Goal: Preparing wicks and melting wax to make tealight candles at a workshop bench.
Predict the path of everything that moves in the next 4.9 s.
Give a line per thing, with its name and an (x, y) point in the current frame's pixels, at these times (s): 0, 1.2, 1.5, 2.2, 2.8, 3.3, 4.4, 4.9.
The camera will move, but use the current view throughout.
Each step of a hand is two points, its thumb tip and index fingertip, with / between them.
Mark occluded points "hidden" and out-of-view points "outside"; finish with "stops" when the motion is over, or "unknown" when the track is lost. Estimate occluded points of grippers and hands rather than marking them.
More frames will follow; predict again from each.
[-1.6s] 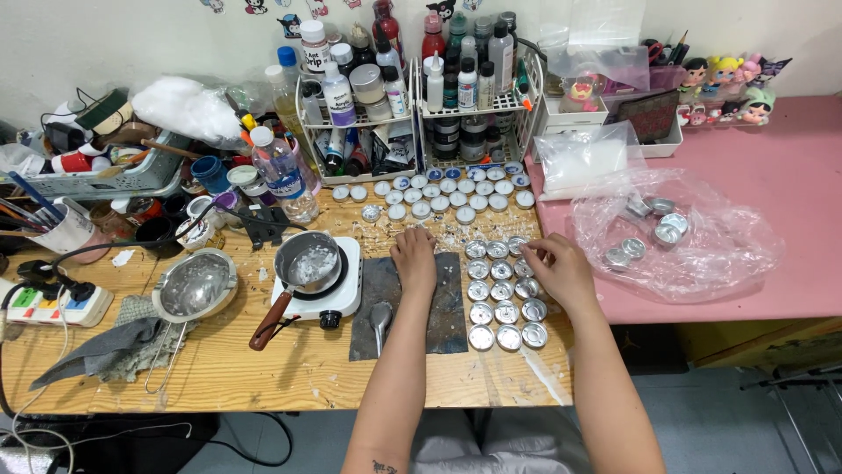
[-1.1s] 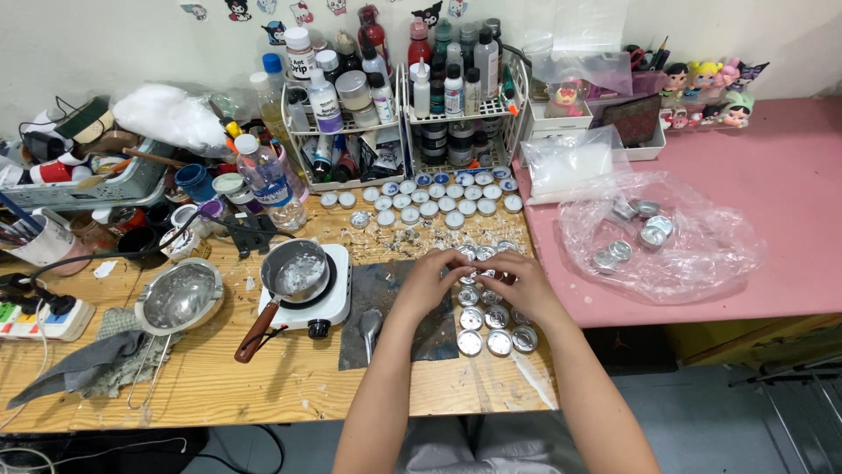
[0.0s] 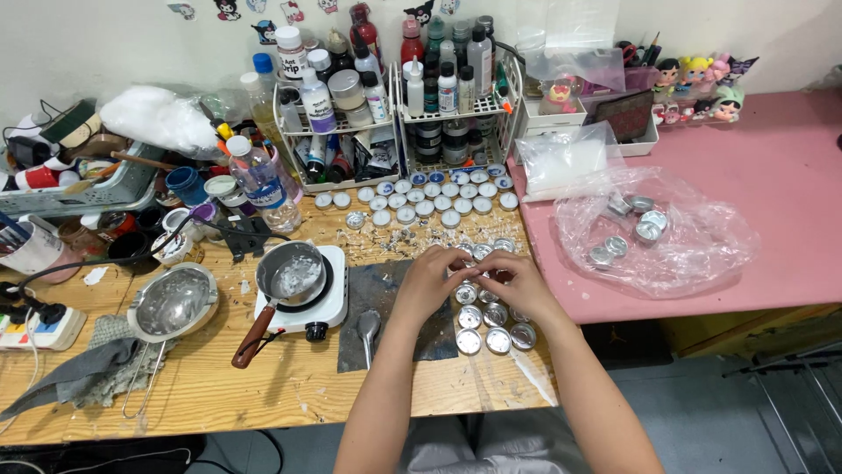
small candle wick: (471, 270) (480, 260) (509, 262) (514, 289) hidden hidden hidden hidden
left hand: (475, 273)/(467, 261) (479, 270)/(478, 259) (472, 267)/(471, 256) (436, 257)/(434, 252) (421, 259)/(414, 241) (428, 243)/(431, 238) (480, 307)/(479, 294) (489, 308)/(488, 297)
right hand: (476, 280)/(474, 271) (488, 262)/(487, 256) (513, 265)/(515, 261) (517, 293)/(521, 286) (513, 293)/(519, 284) (521, 286)/(526, 281) (490, 315)/(486, 300) (493, 313)/(494, 298)

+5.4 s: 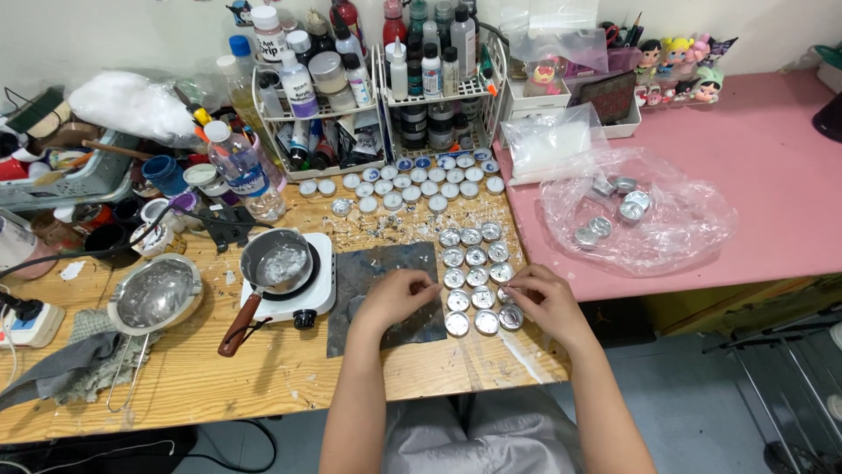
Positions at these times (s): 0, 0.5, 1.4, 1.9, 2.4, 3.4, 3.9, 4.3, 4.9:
small candle wick: hidden hidden hidden hidden (422, 235) (467, 320) stops
left hand: (439, 292)/(430, 295) (450, 323)/(445, 317) (422, 267)/(419, 264) (393, 222)/(394, 224) (419, 250)/(421, 240) (463, 345)/(447, 320) stops
right hand: (510, 291)/(509, 284) (511, 297)/(511, 289) (518, 289)/(527, 275) (514, 287)/(521, 276) (520, 288)/(524, 279) (480, 330)/(475, 320) (468, 334)/(463, 324) stops

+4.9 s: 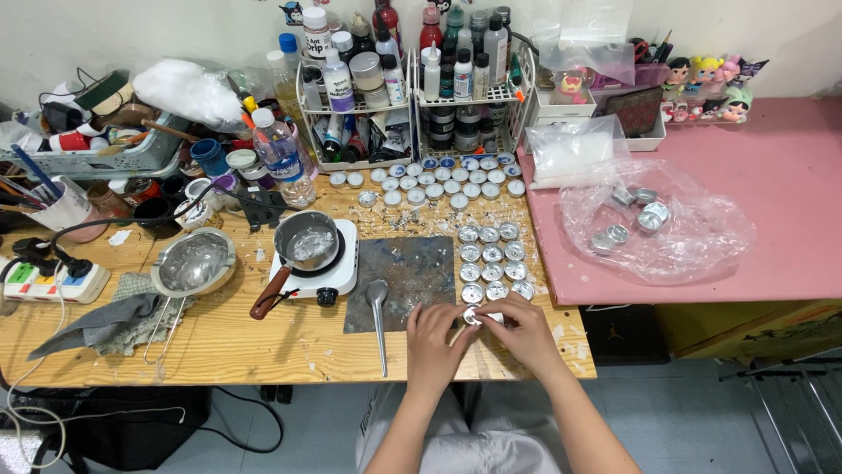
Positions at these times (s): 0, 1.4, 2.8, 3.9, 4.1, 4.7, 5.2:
small candle wick: hidden hidden hidden hidden (445, 219) (500, 310) (511, 328)
left hand: (474, 329)/(462, 308) (474, 331)/(458, 307) (462, 323)/(451, 300) (410, 230)/(410, 226) (439, 231)/(439, 219) (494, 312)/(494, 298) (504, 335)/(506, 322)
right hand: (481, 319)/(478, 309) (476, 318)/(475, 308) (480, 308)/(488, 296) (498, 298)/(506, 287) (507, 288)/(515, 280) (507, 319)/(505, 305) (526, 340)/(520, 331)

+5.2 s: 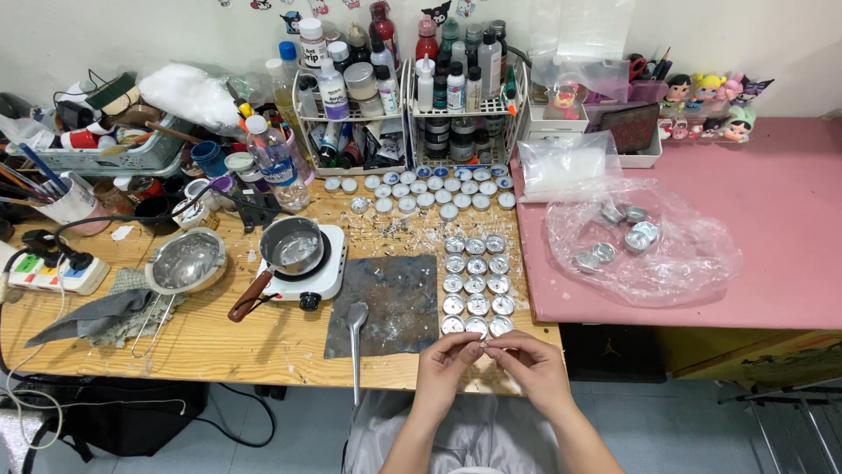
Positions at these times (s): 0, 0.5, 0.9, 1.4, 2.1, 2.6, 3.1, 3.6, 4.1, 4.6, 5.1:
small candle wick: (483, 342) (490, 335) (505, 322) stops
small candle wick: hidden hidden hidden hidden hidden hidden hidden hidden hidden (471, 313) (479, 332)
left hand: (476, 349)/(479, 337) (482, 339)/(488, 327) (462, 334)/(458, 316) (477, 339)/(465, 318) (475, 337)/(461, 313) (463, 341)/(445, 314) (461, 340)/(445, 313) (406, 236)/(402, 225) (408, 233)/(409, 227) (464, 316)/(469, 307) (475, 340)/(476, 333)
right hand: (497, 355)/(491, 345) (499, 335)/(495, 331) (515, 322)/(512, 315) (506, 327)/(505, 315) (503, 328)/(506, 314) (500, 335)/(519, 307) (498, 335)/(518, 304) (509, 329)/(521, 305) (513, 325)/(522, 308) (499, 320)/(492, 301) (486, 333)/(485, 326)

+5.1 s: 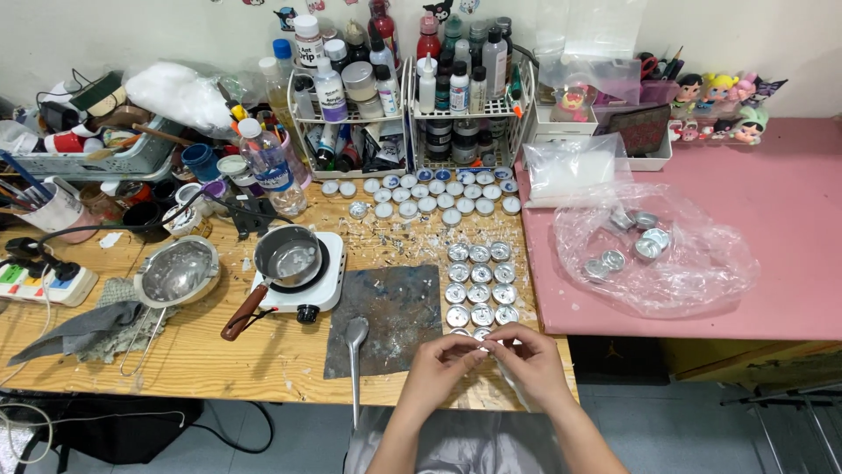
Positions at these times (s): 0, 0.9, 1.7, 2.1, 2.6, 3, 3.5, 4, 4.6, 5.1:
metal spoon: (355, 363) (355, 363) (355, 363) (355, 363) (324, 352) (318, 346) (312, 330) (333, 284) (348, 268) (293, 229)
left hand: (479, 356)/(480, 348) (452, 347)/(450, 324) (449, 356)/(445, 338) (408, 375)/(406, 356) (290, 347)/(286, 344) (295, 330)/(282, 325) (297, 325)/(286, 325) (298, 322)/(288, 325) (339, 349)/(332, 331) (303, 343)/(295, 340)
right hand: (490, 348)/(489, 341) (499, 338)/(495, 325) (484, 344)/(481, 331) (473, 342)/(478, 320) (345, 402)/(329, 395) (331, 402)/(323, 394) (337, 360)/(331, 349) (350, 274)/(355, 274) (360, 250)/(366, 252) (323, 205)/(323, 211)

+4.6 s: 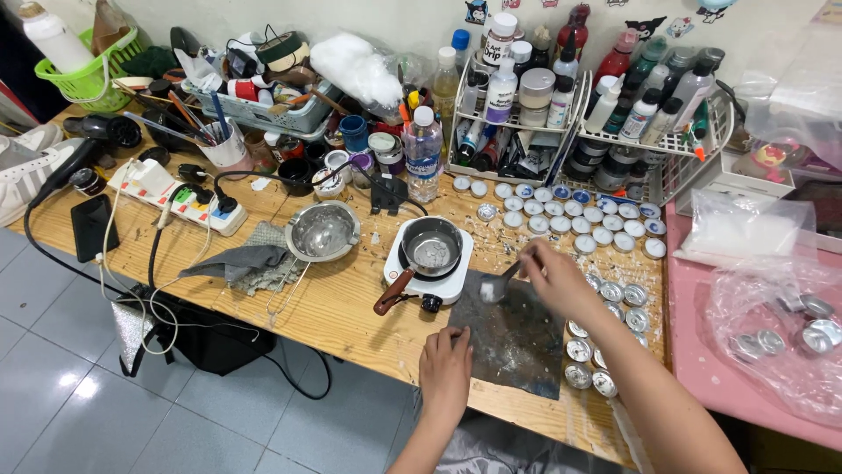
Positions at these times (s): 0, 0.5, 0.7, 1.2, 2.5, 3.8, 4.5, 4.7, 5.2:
metal spoon: (507, 276) (480, 227) (459, 227) (459, 223) (459, 227) (457, 223) stops
left hand: (470, 351)/(465, 331) (440, 336)/(429, 329) (436, 329)/(424, 322) (436, 310)/(420, 308) (435, 308)/(422, 314) (434, 305)/(422, 311) (402, 312)/(377, 297) (402, 304)/(380, 294) (398, 299)/(389, 294)
right hand: (521, 261)/(523, 264) (515, 212)/(509, 216) (474, 206)/(474, 213) (474, 195)/(471, 207) (468, 199)/(467, 210) stops

